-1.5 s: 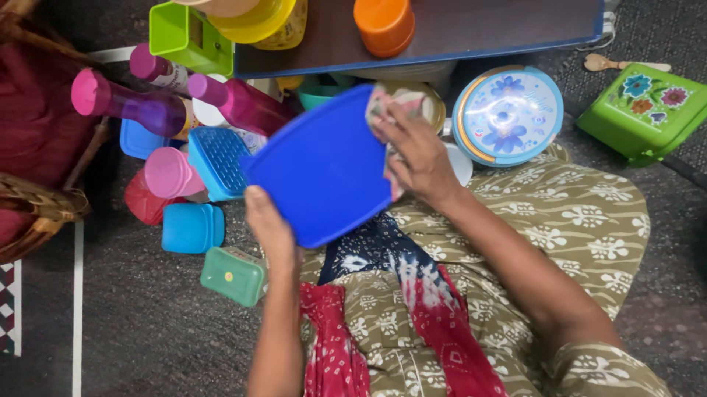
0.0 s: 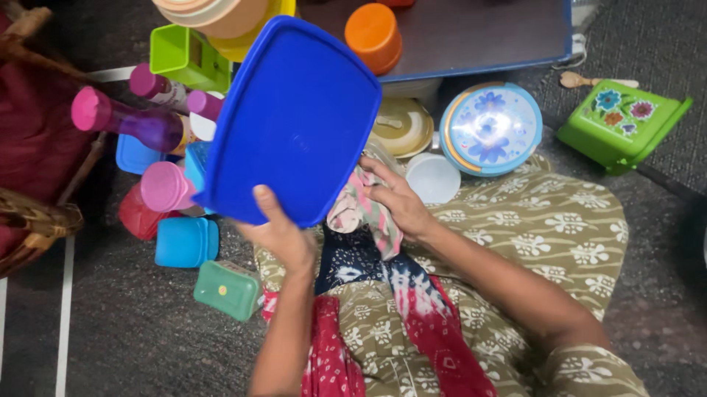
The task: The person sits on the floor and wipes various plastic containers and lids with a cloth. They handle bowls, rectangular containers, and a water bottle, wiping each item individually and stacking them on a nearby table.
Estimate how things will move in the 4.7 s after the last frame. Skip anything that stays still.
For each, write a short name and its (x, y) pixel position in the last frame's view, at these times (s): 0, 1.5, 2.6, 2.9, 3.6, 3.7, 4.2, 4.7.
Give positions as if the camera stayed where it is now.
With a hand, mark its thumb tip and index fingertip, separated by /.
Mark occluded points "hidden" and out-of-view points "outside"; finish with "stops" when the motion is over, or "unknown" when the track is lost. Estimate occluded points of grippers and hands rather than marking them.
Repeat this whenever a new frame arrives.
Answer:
dark blue lidded container: (293, 124) (243, 124) (226, 37) outside outside outside outside outside
pink striped cloth: (362, 210) (335, 146) stops
orange-red water bottle: (395, 3) outside (258, 82) stops
clear box with red lid: hidden outside outside outside outside outside outside (274, 37)
left hand: (259, 189)/(227, 183) (275, 197)/(280, 187) (283, 149)/(281, 125) (307, 23)/(302, 13) outside outside outside (221, 85)/(200, 48)
right hand: (372, 190)/(358, 168) outside outside outside outside outside outside (320, 75)/(311, 56)

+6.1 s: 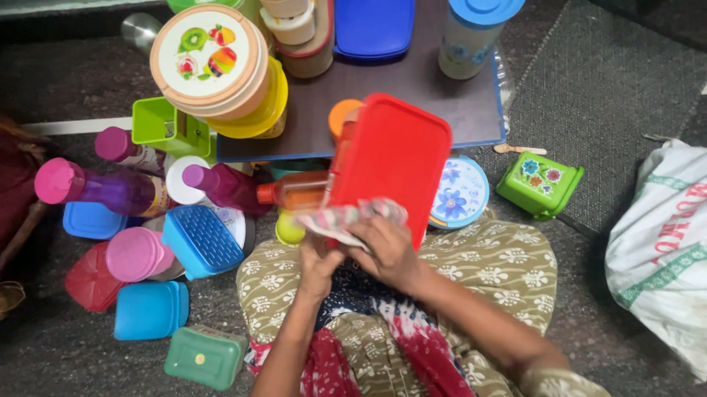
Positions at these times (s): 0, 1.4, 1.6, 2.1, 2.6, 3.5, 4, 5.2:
pink striped cloth: (351, 221) (381, 257) (390, 206) stops
clear box with red lid: (387, 171) (310, 144) (338, 128) outside outside outside outside outside
left hand: (345, 248)/(336, 216) (273, 219)/(269, 194) (303, 196)/(294, 173) (356, 216)/(357, 202) (349, 241)/(353, 232) stops
right hand: (346, 244)/(350, 225) (392, 229)/(389, 222) (402, 186)/(400, 164) outside (418, 2)/(415, 1) (421, 32)/(420, 26) outside outside

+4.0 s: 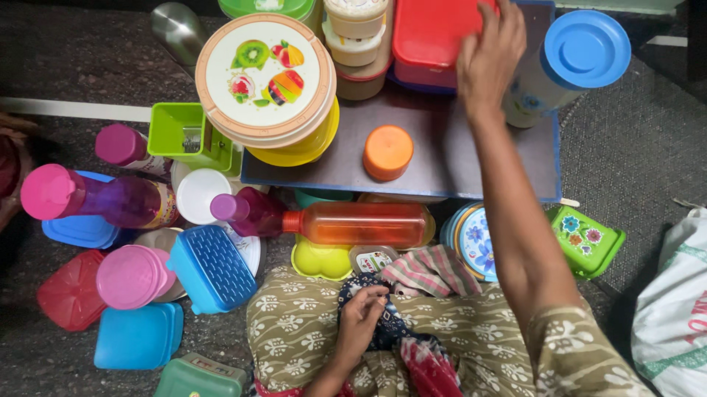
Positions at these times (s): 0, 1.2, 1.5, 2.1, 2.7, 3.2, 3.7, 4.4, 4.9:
pink striped cloth: (431, 272) (431, 272) (431, 272) (431, 272) (431, 272) (431, 272) (431, 272) (408, 266) (355, 318)
clear box with red lid: (440, 35) (469, 23) (452, 33) (443, 32) (448, 41) stops
clear jar with blue flowers: (536, 94) (536, 94) (536, 94) (536, 94) (536, 94) (536, 94) (522, 114) (316, 321) (315, 318)
round light blue lid: (585, 49) (585, 49) (585, 49) (585, 49) (585, 49) (585, 49) (589, 96) (308, 291) (339, 326)
left hand: (383, 300)/(387, 291) (385, 300)/(389, 290) (385, 301)/(388, 292) (387, 301)/(390, 291) (387, 303)/(392, 293) (388, 304)/(393, 294) (392, 310)/(393, 297) (341, 365)/(268, 321) (326, 366)/(299, 355)
right hand: (464, 29)/outside (501, 1)/outside (447, 58)/(446, 31) (440, 61)/(439, 34) (446, 75)/(444, 47) (462, 78)/(469, 41) (554, 129)/(583, 118) (427, 281)/(431, 274) (367, 367)/(353, 306)

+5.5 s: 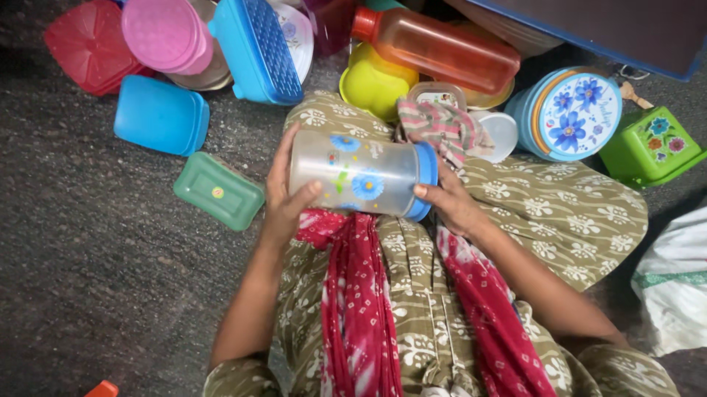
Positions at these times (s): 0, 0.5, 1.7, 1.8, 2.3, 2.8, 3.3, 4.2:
pink striped cloth: (442, 127) (442, 127) (513, 155) (518, 170) (436, 172) (639, 172) outside outside
clear jar with blue flowers: (353, 174) (291, 147) (351, 152) (350, 153) (416, 118) (631, 142) outside outside
round light blue lid: (424, 181) (411, 168) hidden hidden (366, 160) stops
left hand: (319, 185)/(295, 123) (225, 143)/(264, 123) (288, 120)/(333, 100) (287, 122)/(332, 100) (359, 102)/(371, 75) outside outside outside
right hand: (416, 189)/(415, 143) (397, 214)/(409, 123) (572, 171)/(564, 163) (579, 193)/(567, 168) (461, 151)/(448, 131) (669, 110)/(636, 83) outside outside

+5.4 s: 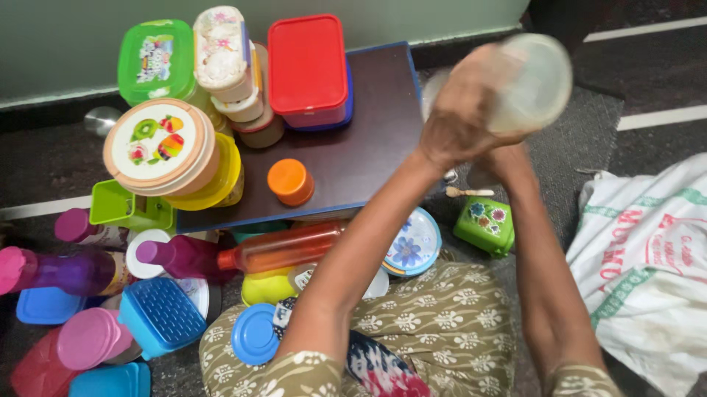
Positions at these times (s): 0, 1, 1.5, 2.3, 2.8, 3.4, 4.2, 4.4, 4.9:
pink striped cloth: hidden (346, 158) (387, 204) (349, 280) (343, 166) (260, 308) (236, 262) (209, 270) (185, 266)
clear jar with blue flowers: (506, 88) (340, 152) (315, 179) (126, 259) (196, 309) (229, 344) (248, 283) (260, 294) (254, 293)
left hand: (525, 127)/(472, 48) (291, 139)/(290, 123) (269, 156)/(270, 142) (164, 272)/(42, 287) (132, 336)/(167, 294) (176, 354)/(219, 316) (223, 301)/(229, 280) (234, 307)/(245, 277) (220, 307)/(245, 275)
right hand: (476, 137)/(472, 123) (338, 180)/(333, 166) (308, 198)/(301, 179) (382, 275)/(377, 272) (365, 168)/(356, 157) (270, 312)/(257, 301) (247, 298)/(238, 261) (225, 292)/(195, 266) (201, 282)/(173, 252)

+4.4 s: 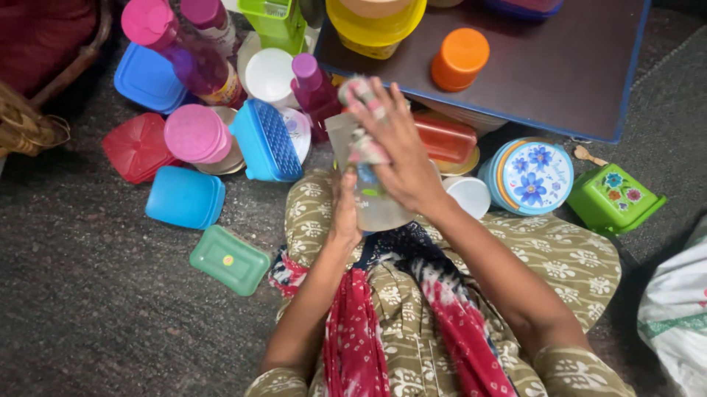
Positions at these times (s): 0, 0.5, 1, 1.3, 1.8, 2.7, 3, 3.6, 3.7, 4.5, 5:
pink striped cloth: (365, 119) (350, 101) (385, 65) (372, 114) (401, 72) (416, 73) (412, 163) (372, 191) (372, 188) (437, 160) (396, 149)
clear jar with blue flowers: (370, 174) (362, 170) (373, 161) (376, 160) (372, 153) (380, 163) (345, 150) (298, 188) (305, 194) (329, 258) (329, 258)
round light blue lid: (365, 215) (365, 215) (365, 215) (365, 215) (365, 215) (365, 215) (365, 215) (370, 192) (371, 190) (377, 162) (353, 192)
left hand: (349, 174)/(354, 151) (332, 167)/(357, 148) (331, 158)/(363, 146) (357, 159)/(349, 140) (330, 154)/(366, 144) (333, 149)/(367, 135) (299, 162)/(309, 129) (279, 188)/(266, 177) (290, 190)/(280, 177) (360, 173)/(365, 163) (320, 177)/(354, 163)
right hand: (367, 151)/(356, 107) (355, 127)/(347, 78) (402, 114)/(401, 61) (372, 153)/(363, 114) (404, 114)/(403, 96) (413, 131)/(404, 107) (406, 164)/(381, 157) (363, 235)/(361, 193) (367, 228)/(366, 190) (448, 136)/(433, 148) (407, 183)/(402, 153)

